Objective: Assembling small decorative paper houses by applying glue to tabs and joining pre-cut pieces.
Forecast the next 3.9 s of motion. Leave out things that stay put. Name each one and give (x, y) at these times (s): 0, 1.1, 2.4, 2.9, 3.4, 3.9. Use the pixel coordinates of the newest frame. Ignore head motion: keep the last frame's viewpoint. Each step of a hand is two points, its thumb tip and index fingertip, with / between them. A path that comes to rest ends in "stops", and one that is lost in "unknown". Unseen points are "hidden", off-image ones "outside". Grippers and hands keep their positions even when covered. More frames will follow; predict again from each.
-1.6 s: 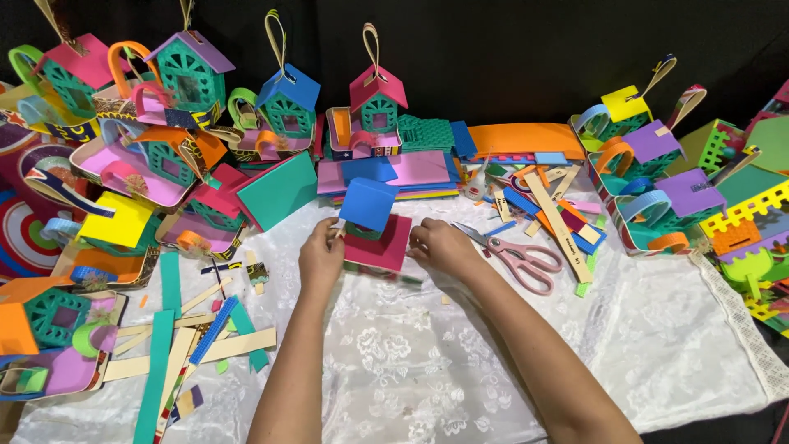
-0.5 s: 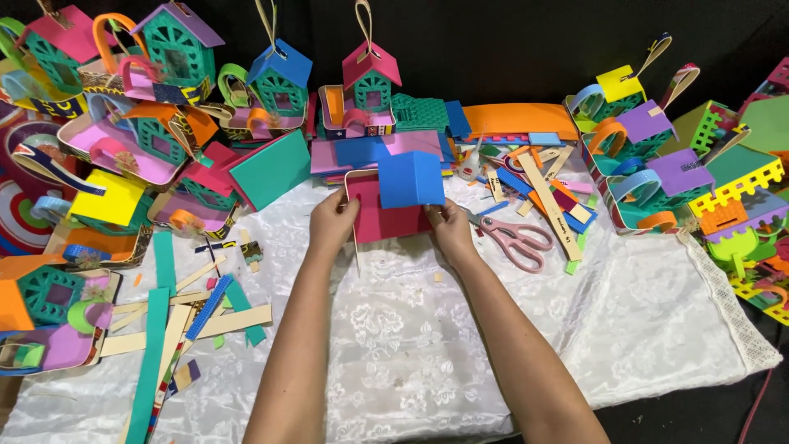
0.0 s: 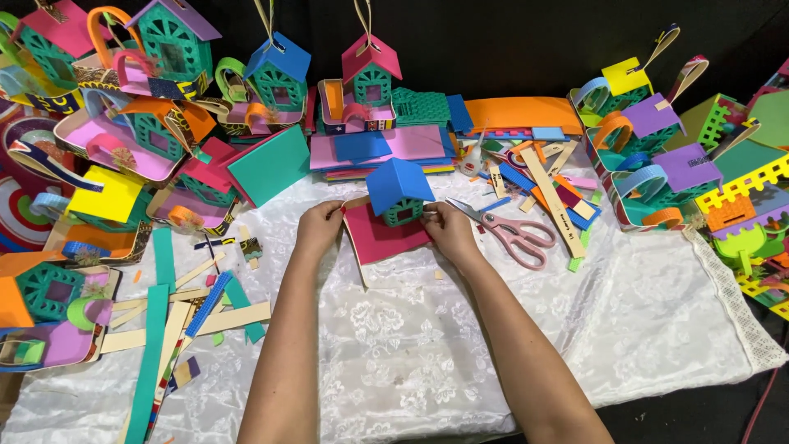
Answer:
blue-roofed teal craft house on a red base: (391, 213) (407, 199) (391, 190) (394, 177) (392, 214) (391, 214)
left hand: (342, 211)/(346, 201) (363, 212)/(359, 190) (361, 195)/(352, 164) (361, 211)/(346, 166) (348, 220)/(346, 197) (342, 216)/(343, 199)
right hand: (424, 226)/(420, 212) (418, 216)/(418, 211) (433, 194)/(427, 197) (456, 184)/(443, 193) (410, 250)/(413, 242) (414, 248)/(427, 224)

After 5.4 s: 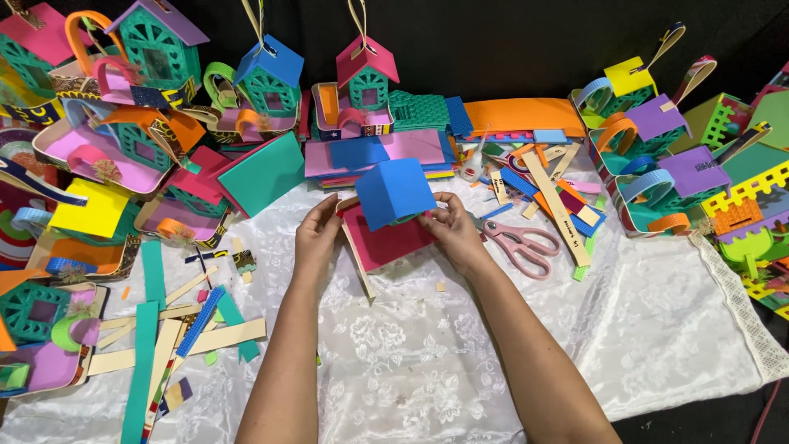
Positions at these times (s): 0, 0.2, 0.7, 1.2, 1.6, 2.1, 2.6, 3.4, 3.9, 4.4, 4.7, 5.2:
blue-roofed teal craft house on a red base: (390, 215) (393, 218) (396, 217) (401, 208) (400, 218) (398, 211) (400, 203) stops
left hand: (344, 219)/(338, 196) (341, 217)/(333, 200) (341, 210)/(338, 206) (345, 236)/(345, 197) (372, 284)/(370, 251) (367, 261)/(361, 249) (368, 250)/(366, 235) (369, 248)/(366, 236) (369, 248)/(366, 237) (369, 245)/(368, 237) (378, 244)/(357, 227) (361, 232)/(351, 215)
right hand: (416, 221)/(426, 198) (423, 218)/(431, 195) (421, 219)/(429, 198) (422, 216)/(434, 196) (426, 228)/(434, 215) (425, 232)/(433, 222) (423, 230)/(431, 212) (415, 240)/(422, 226) (413, 240)/(422, 226) (414, 246)/(419, 223) (429, 215)/(422, 211) (487, 170)/(507, 159)

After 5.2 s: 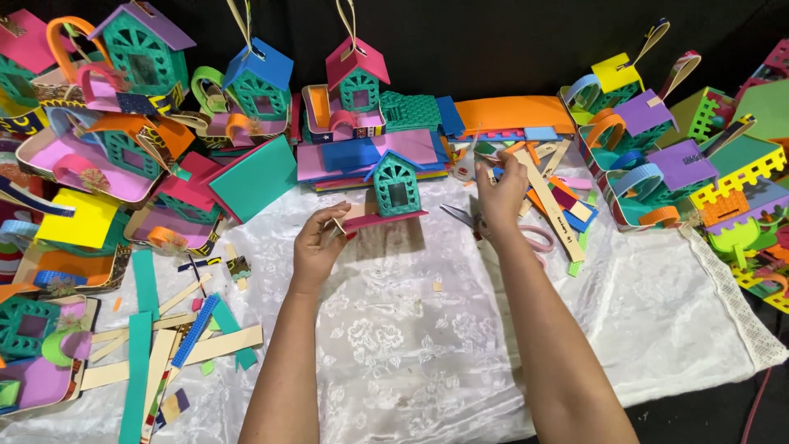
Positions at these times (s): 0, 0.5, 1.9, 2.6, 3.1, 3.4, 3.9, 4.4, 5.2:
blue-roofed teal craft house on a red base: (390, 197) (390, 196) (378, 189) (379, 187) (376, 189) (376, 189) (383, 192) (399, 183) (394, 190)
small white glue bottle: (465, 165) (473, 158) (419, 166) (415, 174) (385, 197) (377, 201) (427, 171) (459, 143) (423, 167)
left hand: (355, 233)/(344, 216) (347, 232)/(339, 210) (317, 202)/(305, 180) (318, 207)/(312, 179) (328, 208)/(319, 179) (330, 207)/(321, 179) (352, 232)/(324, 185) (362, 220)/(350, 186) (355, 219)/(344, 187)
right hand: (478, 167)/(497, 156) (468, 164)/(477, 160) (428, 169)/(428, 157) (422, 177)/(432, 145) (383, 204)/(384, 174) (380, 207)/(376, 179) (440, 174)/(452, 156) (474, 142)/(479, 128) (440, 167)/(450, 133)

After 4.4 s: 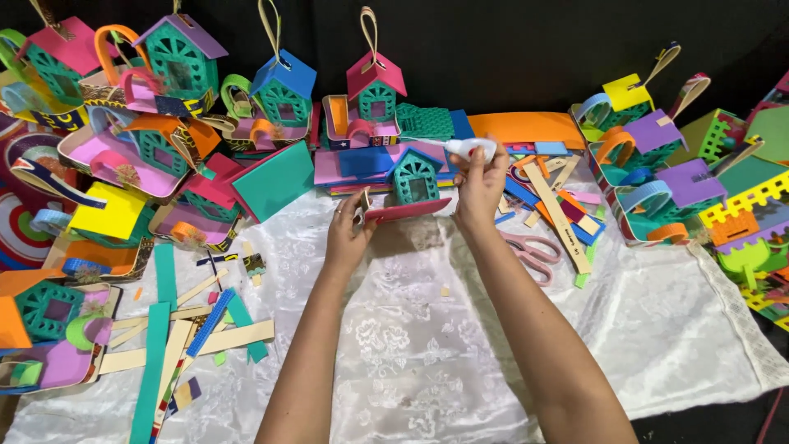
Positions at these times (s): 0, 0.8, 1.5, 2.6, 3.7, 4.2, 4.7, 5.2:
small white glue bottle: (470, 149) (435, 169) (420, 184) (405, 197) (397, 202) (401, 201) (401, 201) (393, 206)
right hand: (484, 149)/(490, 136) (450, 171)/(462, 139) (432, 186)/(439, 154) (411, 200)/(413, 174) (401, 207)/(399, 182) (405, 206)/(403, 181) (407, 206)/(403, 182) (394, 212)/(391, 189)

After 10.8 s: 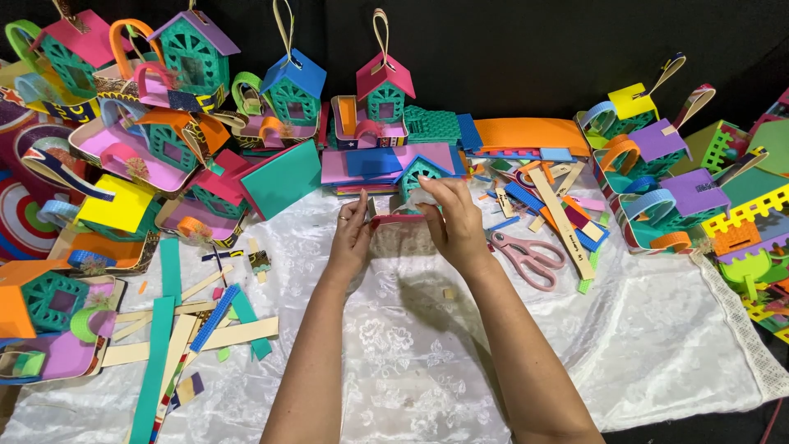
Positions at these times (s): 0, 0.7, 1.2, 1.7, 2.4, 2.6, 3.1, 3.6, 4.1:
blue-roofed teal craft house on a red base: (408, 192) (409, 193) (413, 195) (420, 197) stops
small white glue bottle: (422, 196) (424, 195) (482, 166) (509, 175) (480, 185) stops
left hand: (372, 224)/(362, 193) (370, 223)/(361, 193) (372, 224)/(365, 193) (380, 231)/(377, 199) (380, 230)/(394, 207) (379, 230)/(398, 207) (371, 234)/(398, 207) (375, 227)/(383, 201) (382, 220)/(379, 219)
right hand: (423, 201)/(422, 178) (425, 198)/(424, 175) (488, 168)/(497, 147) (500, 180)/(511, 177) (473, 192)/(501, 173) (496, 186)/(507, 180) (409, 229)/(408, 215) (410, 223)/(403, 214) (416, 235)/(417, 215)

